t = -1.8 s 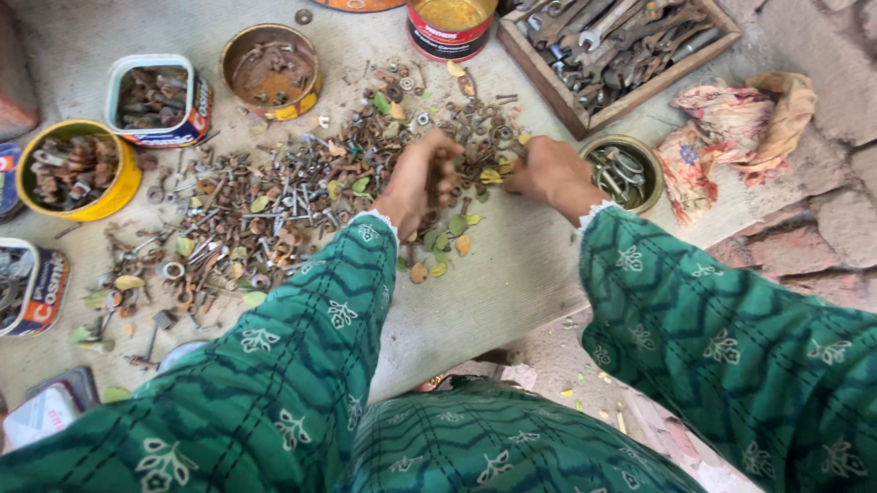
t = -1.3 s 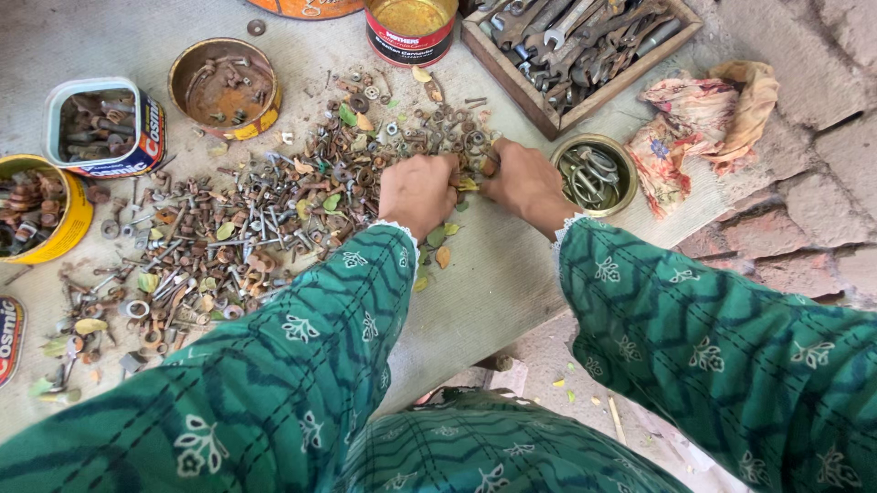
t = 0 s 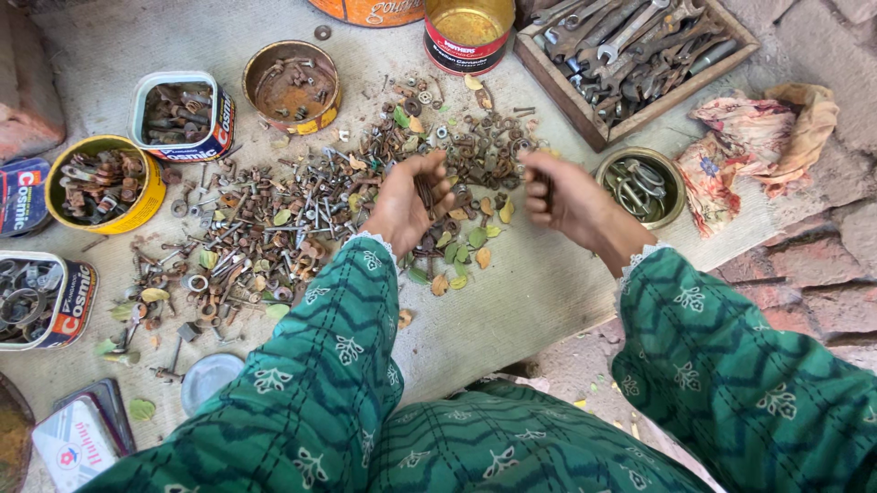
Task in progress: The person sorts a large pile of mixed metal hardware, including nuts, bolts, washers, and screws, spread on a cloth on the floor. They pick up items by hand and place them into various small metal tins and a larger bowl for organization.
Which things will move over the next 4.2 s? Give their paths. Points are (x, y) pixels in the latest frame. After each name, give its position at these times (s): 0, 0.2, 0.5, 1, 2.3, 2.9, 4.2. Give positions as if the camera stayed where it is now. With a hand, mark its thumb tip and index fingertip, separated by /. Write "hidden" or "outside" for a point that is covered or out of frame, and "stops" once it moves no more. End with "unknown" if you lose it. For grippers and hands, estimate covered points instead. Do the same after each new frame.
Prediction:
left hand: (427, 163)/(442, 155) (442, 165)/(439, 175) (444, 173)/(434, 191) (437, 169)/(433, 181) (437, 92)/(424, 85) (445, 78)/(440, 85) (446, 108)/(454, 116)
right hand: (520, 155)/(532, 177) (503, 197)/(508, 201) (492, 205)/(514, 202) (496, 184)/(501, 184) (524, 106)/(511, 89) (516, 117)/(512, 109) (490, 135)/(505, 137)

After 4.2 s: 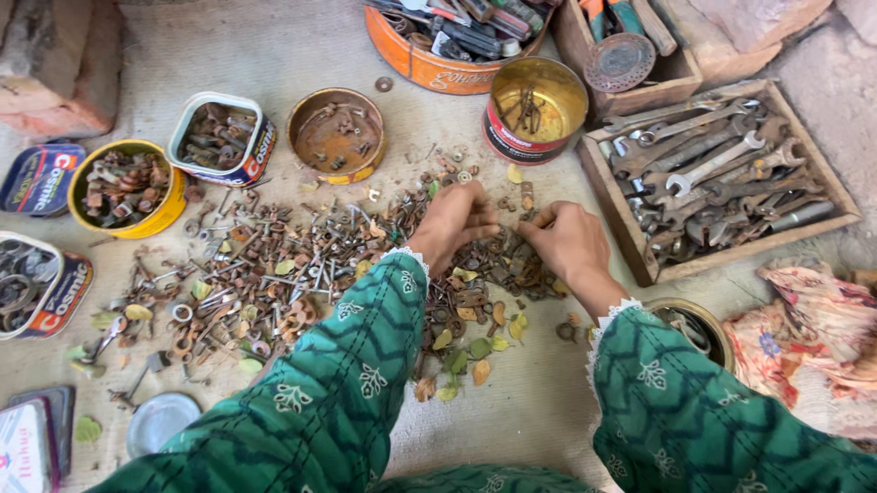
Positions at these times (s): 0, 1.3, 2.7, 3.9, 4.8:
small bunch of rusty screws: hidden (557, 142) (558, 105) hidden (379, 134)
small bunch of rusty screws: hidden (508, 93) hidden (442, 136) (331, 145)
left hand: (479, 191)/(486, 199) (497, 81)/(510, 71) (524, 128)/(516, 108) (441, 115)/(453, 107) (264, 94)/(332, 110)
right hand: (519, 228)/(537, 233) (573, 135)/(550, 119) (563, 75)/(555, 79) (522, 101)/(535, 96) (386, 92)/(378, 92)

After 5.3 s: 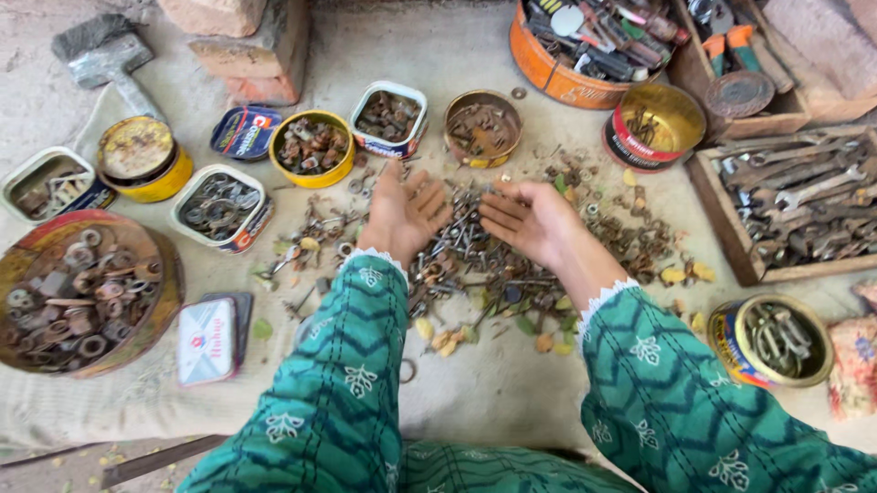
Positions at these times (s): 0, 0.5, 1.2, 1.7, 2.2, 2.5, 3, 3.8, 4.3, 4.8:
handful of rusty bolts: hidden hidden (522, 199) hidden hidden hidden hidden (564, 254) (574, 249) (584, 245)
left hand: (392, 162)/(427, 174) (433, 206)/(443, 208) (456, 209)/(448, 205) (436, 199)/(432, 200) (461, 198)/(463, 209) (496, 224)/(482, 238) (505, 227)/(496, 230) (502, 224)/(485, 215) (486, 188)/(490, 194) (498, 220)/(497, 221)
right hand: (511, 190)/(496, 187) (505, 223)/(501, 215) (534, 190)/(524, 189) (514, 223)/(512, 219) (504, 233)/(508, 223) (537, 173)/(541, 178) (546, 232)/(547, 234) (563, 225)/(561, 238) (508, 256)/(519, 246) (584, 213)/(586, 224)

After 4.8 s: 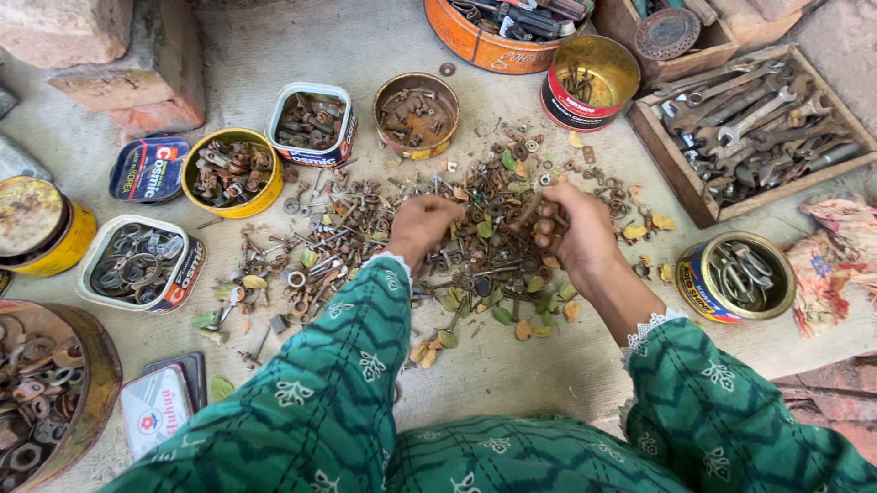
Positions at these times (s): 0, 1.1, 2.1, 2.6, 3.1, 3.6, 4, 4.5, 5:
handful of rusty bolts: (555, 223) hidden hidden hidden hidden (608, 272) (618, 265) hidden hidden
handful of rusty bolts: hidden (422, 246) (426, 264) (428, 274) (467, 286) hidden hidden hidden hidden
left hand: (459, 210)/(458, 210) (429, 209)/(435, 209) (472, 249)/(454, 261) (425, 249)/(439, 241) (478, 247)/(473, 270) (513, 261)/(498, 256) (525, 250)/(490, 249) (519, 257)/(494, 252) (523, 234)/(508, 245)
right hand: (549, 189)/(553, 200) (525, 223)/(529, 228) (579, 262)/(572, 274) (541, 250)/(553, 250) (532, 251)/(550, 252) (595, 242)/(591, 248) (626, 236)/(606, 251) (552, 266)/(551, 254) (559, 239)/(562, 240)

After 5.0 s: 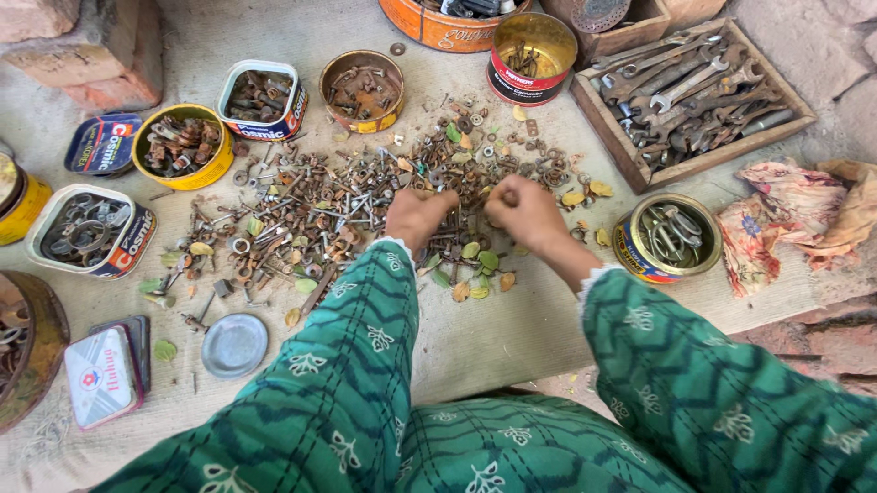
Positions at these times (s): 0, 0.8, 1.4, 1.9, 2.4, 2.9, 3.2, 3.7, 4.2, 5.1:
handful of rusty bolts: hidden (518, 257) hidden hidden (494, 259) hidden hidden hidden hidden hidden
handful of rusty bolts: hidden hidden hidden hidden hidden hidden hidden hidden (253, 247) (195, 257)
left hand: (455, 201)/(444, 213) (460, 248)/(442, 261) (409, 244)/(408, 260) (375, 237)/(379, 255) (379, 257)/(366, 247) (378, 254)/(366, 240) (379, 255)/(367, 238) (354, 215)/(354, 215) (248, 212)/(252, 228) (185, 215)/(202, 228)
right hand: (487, 204)/(490, 205) (499, 206)/(505, 239) (453, 275)/(457, 261) (452, 268)/(455, 273) (482, 240)/(469, 248) (407, 266)/(412, 291) (394, 284)/(416, 283) (399, 277)/(408, 289) (379, 245)/(389, 255) (293, 172)/(299, 181)

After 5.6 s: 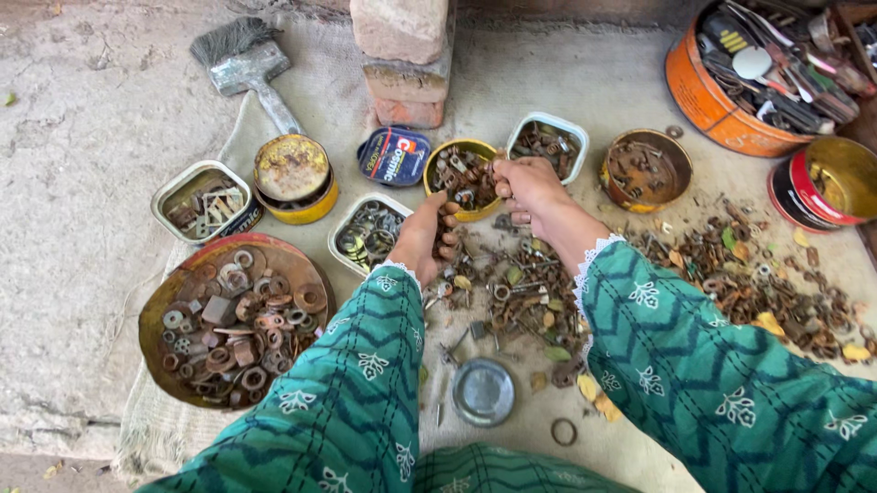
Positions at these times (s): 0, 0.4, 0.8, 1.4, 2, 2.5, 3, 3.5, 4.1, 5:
pile of mixed metal hardware: (644, 281) (644, 281) (644, 281) (644, 281) (624, 270) (629, 270) (634, 282) (649, 298) (639, 313) (632, 300)
handful of rusty bolts: (443, 233) (472, 208) (592, 166) (624, 168) stops
left hand: (441, 194)/(450, 209) (476, 172)/(483, 186) (589, 119)/(597, 146) (583, 201)/(586, 206) (491, 240)/(489, 207) (457, 233)/(442, 207) (453, 246)/(439, 223) (474, 303)/(477, 281) (440, 343)/(440, 314) (555, 356)/(554, 349)
right hand: (496, 164)/(499, 177) (513, 160)/(506, 176) (645, 135)/(619, 146) (615, 210)/(608, 208) (505, 213)/(492, 176) (520, 245)/(522, 236) (523, 235)/(537, 209) (535, 305)/(528, 279) (612, 359)/(612, 343) (618, 334)/(625, 328)

